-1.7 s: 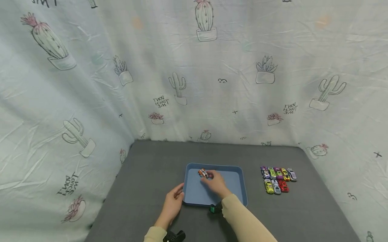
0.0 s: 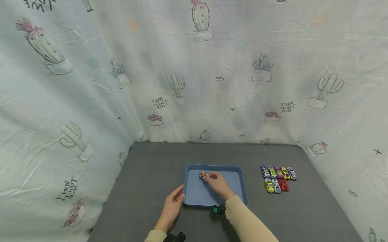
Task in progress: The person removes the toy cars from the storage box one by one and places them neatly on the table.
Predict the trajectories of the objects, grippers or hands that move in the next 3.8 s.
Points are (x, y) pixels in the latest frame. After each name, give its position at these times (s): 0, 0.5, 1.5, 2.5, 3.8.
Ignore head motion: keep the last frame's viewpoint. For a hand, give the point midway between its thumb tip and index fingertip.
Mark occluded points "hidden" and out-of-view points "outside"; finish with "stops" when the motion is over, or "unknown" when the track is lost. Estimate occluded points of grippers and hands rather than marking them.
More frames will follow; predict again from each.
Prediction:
orange and white toy car: (205, 175) (212, 173) (246, 172) (290, 182) (292, 185)
right hand: (204, 179) (212, 178) (245, 175) (292, 184) (297, 188)

